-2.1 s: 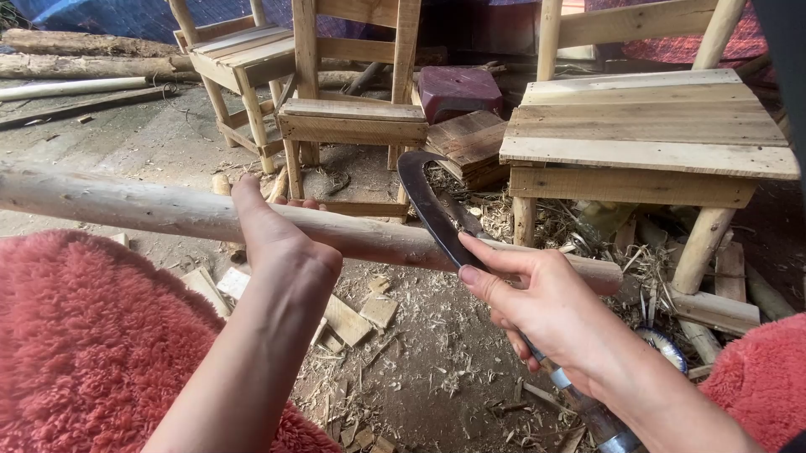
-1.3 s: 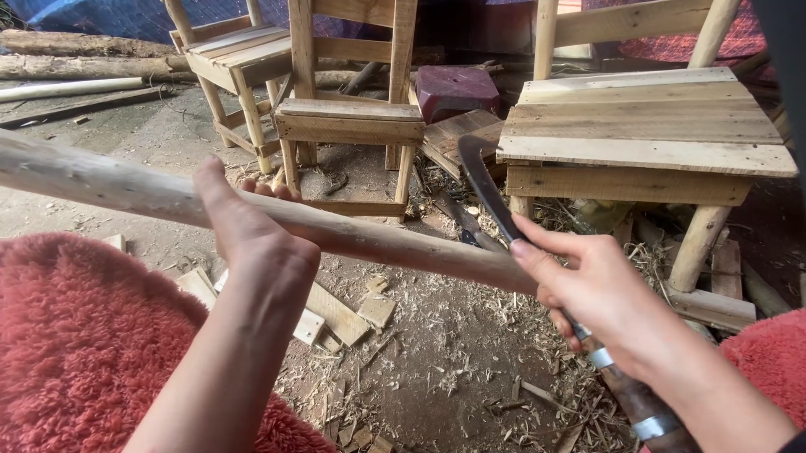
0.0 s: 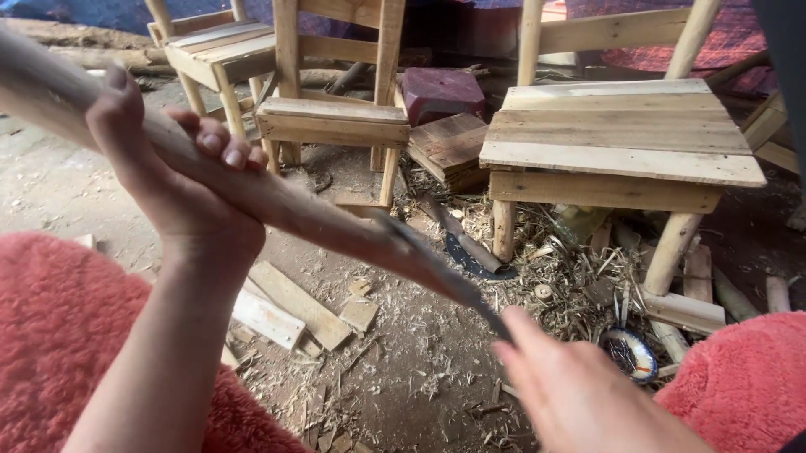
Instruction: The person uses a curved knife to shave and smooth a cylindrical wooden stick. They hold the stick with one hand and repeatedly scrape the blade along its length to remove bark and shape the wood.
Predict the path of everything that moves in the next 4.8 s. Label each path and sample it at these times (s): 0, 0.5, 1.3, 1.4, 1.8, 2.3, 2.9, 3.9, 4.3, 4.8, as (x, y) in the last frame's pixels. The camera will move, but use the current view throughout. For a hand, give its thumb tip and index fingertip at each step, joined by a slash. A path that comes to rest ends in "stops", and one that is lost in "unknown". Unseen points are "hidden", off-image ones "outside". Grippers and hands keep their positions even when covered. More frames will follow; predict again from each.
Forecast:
peeled wooden stick: (233, 180) (223, 186) (247, 204) (248, 202) (230, 205) (229, 205) (236, 191) (242, 191) (247, 197) (221, 187)
curved knife with wooden handle: (504, 332) (526, 330) (472, 341) (460, 349) (500, 335) (479, 333) (468, 339) (473, 343) (485, 335) (535, 332)
left hand: (134, 97)/(166, 100) (114, 101)/(173, 122) (144, 120)/(178, 145) (143, 115)/(178, 142) (111, 119)/(144, 139) (103, 119)/(140, 135) (164, 116)/(191, 132) (157, 111)/(191, 137) (130, 120)/(177, 140) (102, 107)/(158, 129)
right hand: (496, 381)/(485, 345) (517, 363)/(510, 341) (468, 382)/(472, 352) (464, 382)/(468, 348) (489, 378)/(489, 352) (479, 381)/(484, 359) (466, 377)/(467, 349) (471, 378)/(470, 342) (488, 368)/(484, 344) (528, 367)/(517, 348)

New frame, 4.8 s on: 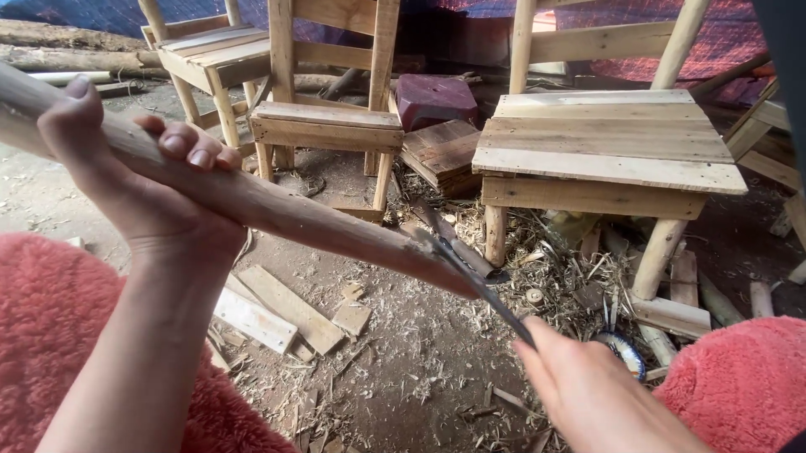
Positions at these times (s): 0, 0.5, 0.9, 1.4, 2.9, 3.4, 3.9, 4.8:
peeled wooden stick: (214, 186) (216, 182) (237, 183) (244, 187) (268, 203) (269, 197) (233, 195) (244, 197)
curved knife with wooden handle: (523, 333) (534, 314) (509, 303) (484, 318) (511, 319) (493, 331) (529, 311) (501, 331)
left hand: (97, 104)/(152, 128) (86, 103)/(148, 127) (129, 107)/(189, 128) (161, 101)/(208, 131) (191, 129)/(230, 149) (211, 122)/(244, 152) (152, 117)/(185, 128) (158, 108)/(196, 120)
right hand: (515, 368)/(506, 349) (525, 308)/(501, 335) (486, 247)/(455, 244) (452, 293)/(448, 268) (492, 292)/(479, 290) (465, 313)/(472, 286) (504, 277)/(496, 257) (466, 320)/(472, 282)

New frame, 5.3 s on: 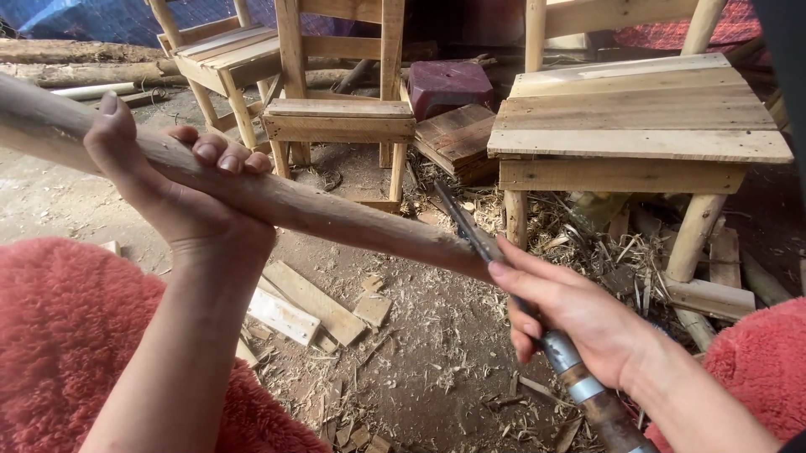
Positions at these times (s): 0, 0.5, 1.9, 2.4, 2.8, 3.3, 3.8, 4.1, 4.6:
peeled wooden stick: (239, 191) (232, 189) (238, 191) (237, 187) (240, 185) (243, 187) (257, 191) (263, 193) (256, 197)
curved knife with wooden handle: (529, 308) (524, 315) (544, 286) (522, 305) (523, 318) (510, 315) (510, 320) (517, 326) (537, 302)
left hand: (121, 114)/(184, 136) (110, 112)/(180, 132) (109, 118)/(177, 134) (104, 107)/(186, 127) (135, 92)/(202, 130) (134, 98)/(197, 129) (158, 107)/(209, 130) (169, 111)/(215, 132) (137, 115)/(193, 143)
right hand: (500, 276)/(489, 244) (488, 290)/(485, 253) (528, 242)/(478, 229) (496, 271)/(480, 259) (485, 299)/(490, 253) (487, 279)/(452, 264) (481, 297)/(461, 260) (474, 301)/(477, 257) (511, 255)/(475, 260)

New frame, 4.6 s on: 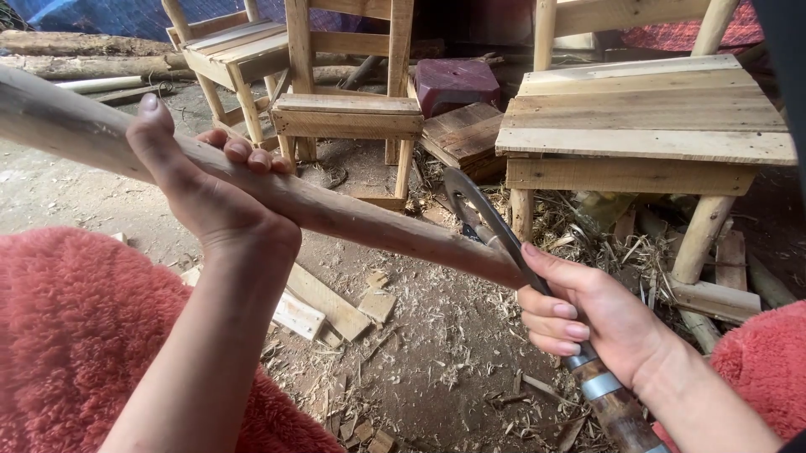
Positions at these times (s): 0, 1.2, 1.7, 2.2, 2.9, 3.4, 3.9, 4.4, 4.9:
peeled wooden stick: (271, 191) (272, 183) (263, 182) (265, 184) (276, 189) (296, 174) (274, 147) (360, 74) (382, 67)
curved knife with wooden handle: (548, 302) (529, 303) (517, 315) (508, 326) (489, 352) (524, 322) (522, 281) (530, 146) (504, 225)
left hand: (156, 107)/(209, 137) (145, 84)/(223, 123) (146, 76)/(229, 125) (142, 59)/(233, 121) (182, 67)/(257, 133) (300, 119)/(309, 134) (170, 54)/(197, 42) outside outside
right hand: (523, 255)/(485, 259) (511, 259)/(469, 250) (495, 288)/(475, 259) (493, 287)/(450, 292) (471, 323)/(444, 311) (498, 297)/(460, 296) (489, 250)/(466, 264) (500, 132)/(484, 42) (484, 238)/(457, 160)

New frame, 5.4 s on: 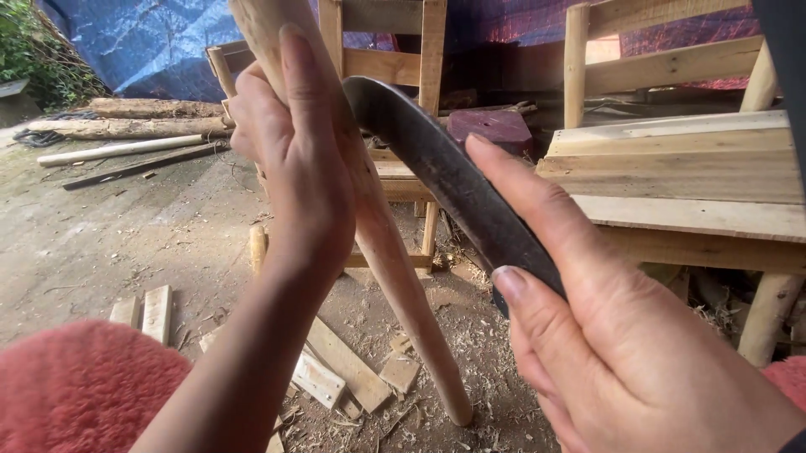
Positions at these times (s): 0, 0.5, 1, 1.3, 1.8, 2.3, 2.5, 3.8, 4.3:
peeled wooden stick: (365, 201) (361, 216) (369, 212) (363, 217) (366, 209) (366, 217) (346, 219) (374, 226) (367, 233)
curved knife with wooden handle: (548, 283) (523, 322) (520, 374) (519, 382) (521, 350) (517, 367) (507, 355) (530, 339) (527, 341)
left hand: (289, 49)/(312, 81) (306, 53)/(291, 91) (336, 73)/(316, 89) (344, 79)/(317, 93) (348, 86)/(318, 91) (355, 84)/(313, 85) (327, 85)/(286, 94) (377, 160)/(359, 126) (363, 162)/(327, 138)
right hand: (498, 294)/(458, 144) (492, 357)/(459, 226) (506, 400)/(487, 291) (498, 400)/(485, 296) (499, 409)/(485, 296) (500, 409)/(478, 292) (489, 401)/(466, 301) (502, 350)/(474, 320) (498, 391)/(479, 355)

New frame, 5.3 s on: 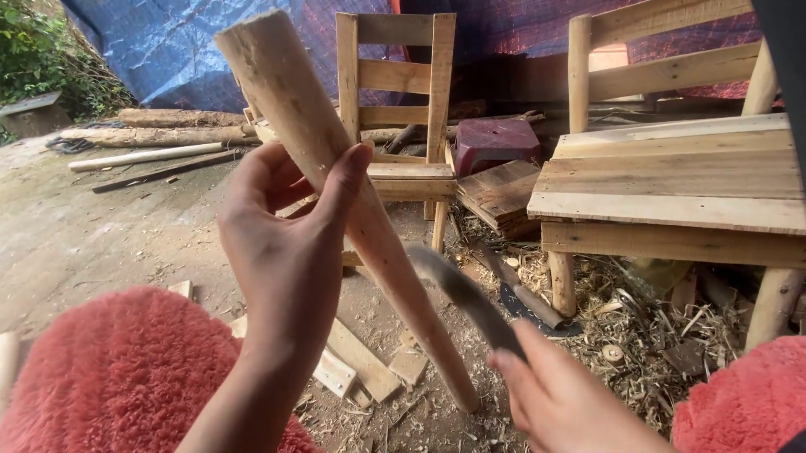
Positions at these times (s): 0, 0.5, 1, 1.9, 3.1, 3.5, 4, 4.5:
peeled wooden stick: (365, 224) (365, 242) (350, 261) (355, 255) (386, 251) (405, 239) (389, 212) (382, 208)
curved knife with wooden handle: (510, 350) (491, 339) (465, 356) (484, 337) (487, 317) (498, 317) (522, 292) (499, 363)
left hand: (369, 155)/(337, 151) (365, 174)/(331, 156) (338, 199)/(306, 176) (332, 213)/(339, 185) (393, 208)/(345, 168) (406, 183)/(371, 139) (396, 173)/(368, 125) (379, 168)/(358, 139)
right hand: (497, 371)/(482, 353) (469, 296)/(469, 307) (440, 321)/(420, 312) (467, 297)/(443, 305) (466, 258)/(450, 289) (467, 253)/(483, 293) (519, 241)/(482, 329) (504, 354)/(497, 437)

